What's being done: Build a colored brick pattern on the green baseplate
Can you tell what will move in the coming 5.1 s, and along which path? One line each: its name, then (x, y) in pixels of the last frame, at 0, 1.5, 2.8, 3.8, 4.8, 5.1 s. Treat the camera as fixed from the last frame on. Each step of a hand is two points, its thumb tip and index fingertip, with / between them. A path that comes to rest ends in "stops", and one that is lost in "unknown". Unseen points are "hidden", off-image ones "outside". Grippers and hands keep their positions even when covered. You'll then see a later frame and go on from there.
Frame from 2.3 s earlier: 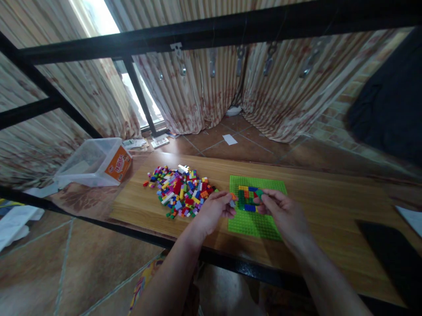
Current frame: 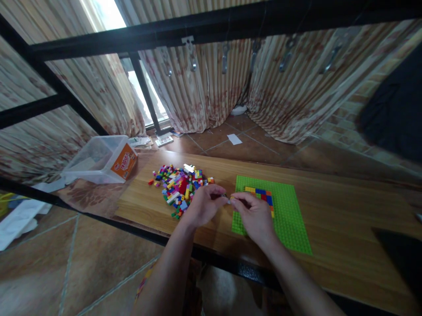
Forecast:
left hand: (228, 200)/(228, 195) (253, 204)/(260, 203) (219, 182)/(222, 188) (195, 184)/(198, 188) (189, 187)/(195, 185) (186, 186)/(192, 185)
right hand: (232, 199)/(230, 198) (273, 197)/(270, 196) (256, 198)/(255, 200) (237, 202)/(234, 203) (197, 212)/(192, 206) (197, 209)/(193, 207)

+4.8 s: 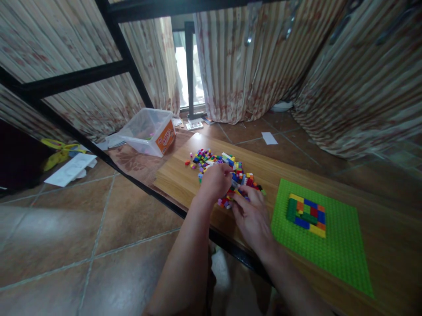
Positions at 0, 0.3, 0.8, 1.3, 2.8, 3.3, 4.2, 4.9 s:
small yellow brick: hidden hidden (240, 198) (266, 191) (301, 203) (298, 209) hidden (299, 212)
left hand: (230, 176)/(234, 175) (226, 174)/(232, 174) (228, 174)/(232, 176) (269, 197)/(265, 199) (266, 197)/(269, 200) (264, 196)/(268, 198) (255, 190)/(260, 192) (279, 203)/(289, 208)
right hand: (235, 203)/(229, 196) (234, 200)/(228, 197) (241, 197)/(240, 194) (270, 193)/(269, 187) (303, 209)/(296, 206) (304, 210)/(296, 207) (300, 204)/(305, 208) (334, 203)/(325, 204)

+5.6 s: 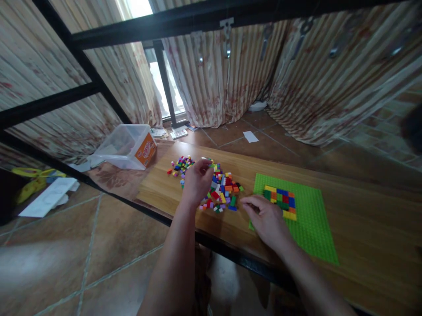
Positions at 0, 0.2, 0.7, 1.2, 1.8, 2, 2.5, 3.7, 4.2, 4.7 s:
small lime green brick: hidden (207, 165) (195, 161) (166, 158) (150, 160) (148, 160) (146, 161) (235, 187) hidden hidden
small light blue brick: hidden hidden hidden hidden hidden hidden (186, 189) (251, 184) (275, 192) (258, 180)
left hand: (213, 169)/(215, 166) (208, 168)/(211, 163) (196, 164)/(198, 159) (168, 160)/(169, 154) (151, 160)/(152, 157) (149, 161)/(151, 157) (146, 160)/(148, 158) (240, 180)/(243, 184) (285, 189)/(275, 202) (263, 173)/(259, 183)
right hand: (245, 203)/(239, 204) (228, 206)/(224, 202) (227, 204)/(222, 201) (210, 199)/(208, 195) (199, 196)/(199, 191) (189, 191)/(189, 185) (188, 191)/(188, 188) (254, 186)/(253, 180) (280, 196)/(276, 193) (303, 197)/(297, 198)

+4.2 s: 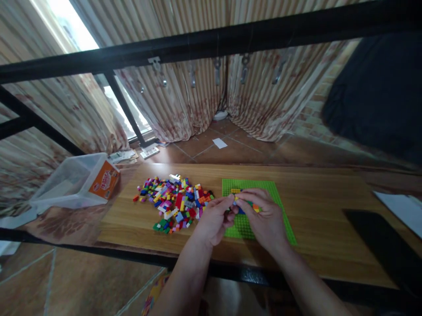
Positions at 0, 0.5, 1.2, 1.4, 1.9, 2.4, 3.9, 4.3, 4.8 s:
small light blue brick: (233, 197) (219, 189) (222, 191) (223, 192) (221, 191) (221, 190) hidden hidden hidden
left hand: (237, 194)/(235, 207) (221, 183)/(221, 191) (223, 185)/(223, 193) (222, 185)/(223, 194) (220, 185)/(222, 194) (220, 185)/(223, 194) (183, 205)/(186, 197) (170, 202)/(175, 193) (152, 205)/(154, 199)
right hand: (238, 200)/(235, 199) (260, 195)/(256, 196) (241, 202)/(239, 204) (241, 201)/(240, 203) (241, 202)/(242, 202) (241, 198)/(242, 201) (211, 211)/(209, 212) (207, 211)/(206, 209) (214, 208)/(214, 206)

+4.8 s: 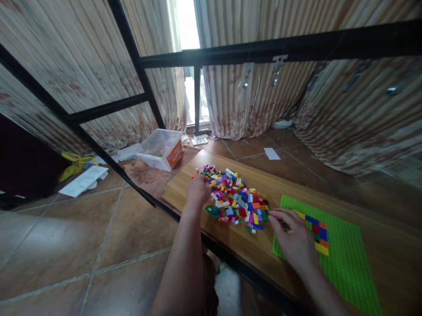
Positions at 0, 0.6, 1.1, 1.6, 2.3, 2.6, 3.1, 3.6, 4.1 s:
long white brick: hidden hidden hidden (279, 216) (268, 208) (280, 210) (318, 232) (306, 231) (309, 232)
left hand: (207, 186)/(209, 182) (214, 181)/(217, 173) (219, 171)/(221, 171) (280, 206)/(281, 210) (269, 202)/(267, 200) (277, 209)/(275, 207) (289, 221)/(298, 221) (292, 222)/(299, 223) (293, 223)/(297, 227)
right hand: (272, 216)/(268, 215) (278, 219)/(273, 217) (286, 218)/(280, 217) (279, 212)/(272, 212) (266, 220)/(262, 218) (286, 220)/(278, 215) (326, 235)/(318, 234) (314, 233)/(309, 233) (313, 233)/(308, 233)

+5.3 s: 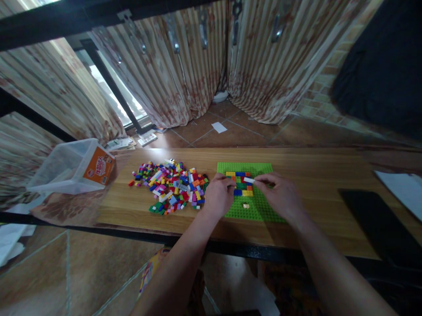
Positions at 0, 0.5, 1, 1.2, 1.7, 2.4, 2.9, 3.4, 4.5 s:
long white brick: (249, 180) (249, 182) (260, 184) (259, 183) (263, 186) hidden hidden hidden (260, 183)
small cream brick: (246, 205) (246, 205) (246, 205) (246, 205) (241, 197) (235, 184) (234, 183) (234, 183) hidden
left hand: (232, 186)/(237, 187) (232, 185)/(233, 182) (231, 186)/(234, 186) (231, 185)/(234, 186) (229, 182)/(233, 185) (238, 187)/(241, 183) (233, 187)/(235, 183) (234, 186)/(235, 181) (233, 184)/(228, 177)
right hand: (255, 181)/(254, 183) (255, 182)/(253, 184) (264, 186)/(264, 187) (263, 188)/(262, 189) (246, 203)/(243, 206) (236, 180)/(236, 182) (255, 176)/(253, 178) (252, 178)/(248, 180) (266, 185)/(267, 186)

